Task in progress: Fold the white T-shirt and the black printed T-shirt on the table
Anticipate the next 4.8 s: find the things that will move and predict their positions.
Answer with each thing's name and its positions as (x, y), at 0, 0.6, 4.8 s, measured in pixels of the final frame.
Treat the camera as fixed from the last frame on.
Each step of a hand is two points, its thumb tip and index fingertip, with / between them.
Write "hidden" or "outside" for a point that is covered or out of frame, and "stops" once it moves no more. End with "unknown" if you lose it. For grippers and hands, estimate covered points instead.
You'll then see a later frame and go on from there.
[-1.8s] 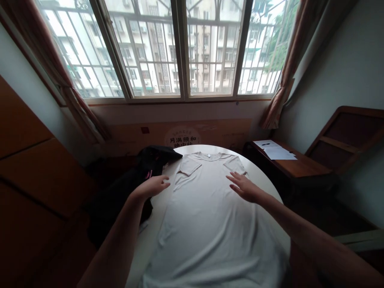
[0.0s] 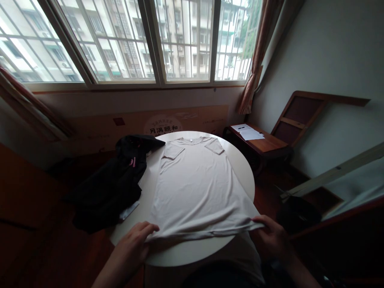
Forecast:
left hand: (143, 246)/(158, 234) (137, 244)/(145, 240) (206, 136)/(203, 136)
right hand: (256, 226)/(252, 221) (264, 233)/(257, 230) unknown

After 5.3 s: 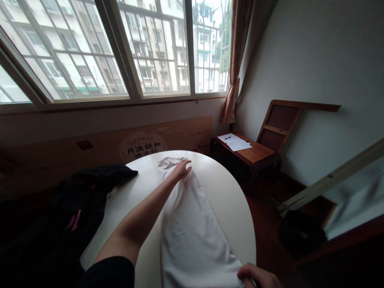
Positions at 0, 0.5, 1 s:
white T-shirt: (192, 224) (189, 225) (190, 234)
left hand: (190, 168)/(192, 162) outside/(224, 253) outside

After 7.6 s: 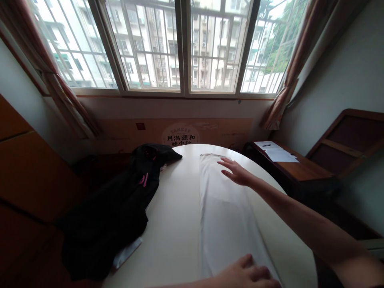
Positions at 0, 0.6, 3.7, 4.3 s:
white T-shirt: (228, 218) (235, 235) (252, 267) (241, 250)
right hand: (222, 171)/(217, 162) outside outside (217, 217)/(209, 212)

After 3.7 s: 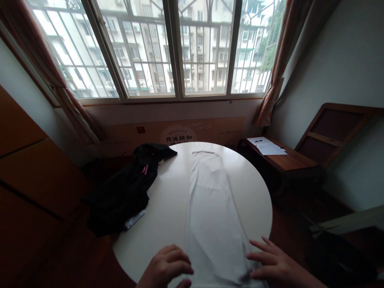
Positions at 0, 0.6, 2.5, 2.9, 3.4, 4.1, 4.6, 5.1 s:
white T-shirt: (213, 212) (213, 210) (212, 206) (211, 204) (210, 197) (208, 192) (210, 199) (210, 199)
left hand: (195, 265)/(200, 270) (236, 274)/(246, 255) unknown
right hand: (261, 284)/(249, 276) (201, 194)/(195, 191) (208, 176)/(208, 167) (206, 173)/(206, 165) (204, 162)/(206, 155) (205, 158)/(207, 153) (217, 155)/(216, 151) (257, 220)/(262, 231)

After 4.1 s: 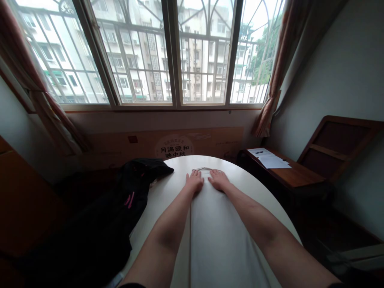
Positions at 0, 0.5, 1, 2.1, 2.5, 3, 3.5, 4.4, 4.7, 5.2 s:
white T-shirt: (218, 234) (225, 253) (225, 253) outside outside outside outside (222, 254) (220, 246) (219, 238)
left hand: (204, 179)/(201, 173) (188, 176)/(185, 171) (182, 244)/(184, 237) outside outside unknown
right hand: (208, 178)/(210, 172) (224, 176)/(222, 170) outside outside outside unknown

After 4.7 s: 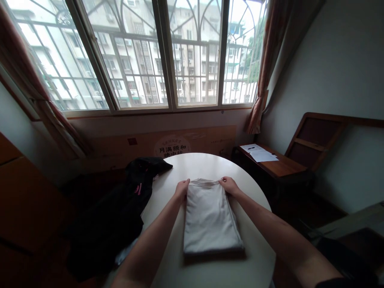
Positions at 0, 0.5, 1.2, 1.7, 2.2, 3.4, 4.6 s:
left hand: (192, 179)/(192, 185) (192, 180)/(189, 176) (210, 233)/(210, 213) (232, 261)/(240, 240) (236, 271)/(245, 249) (236, 270)/(246, 252) (204, 194)/(198, 184)
right hand: (219, 180)/(220, 183) (219, 178)/(218, 178) (221, 233)/(213, 212) (221, 209)/(212, 206) (207, 200)/(201, 188) (193, 198)/(185, 188) (208, 190)/(208, 181)

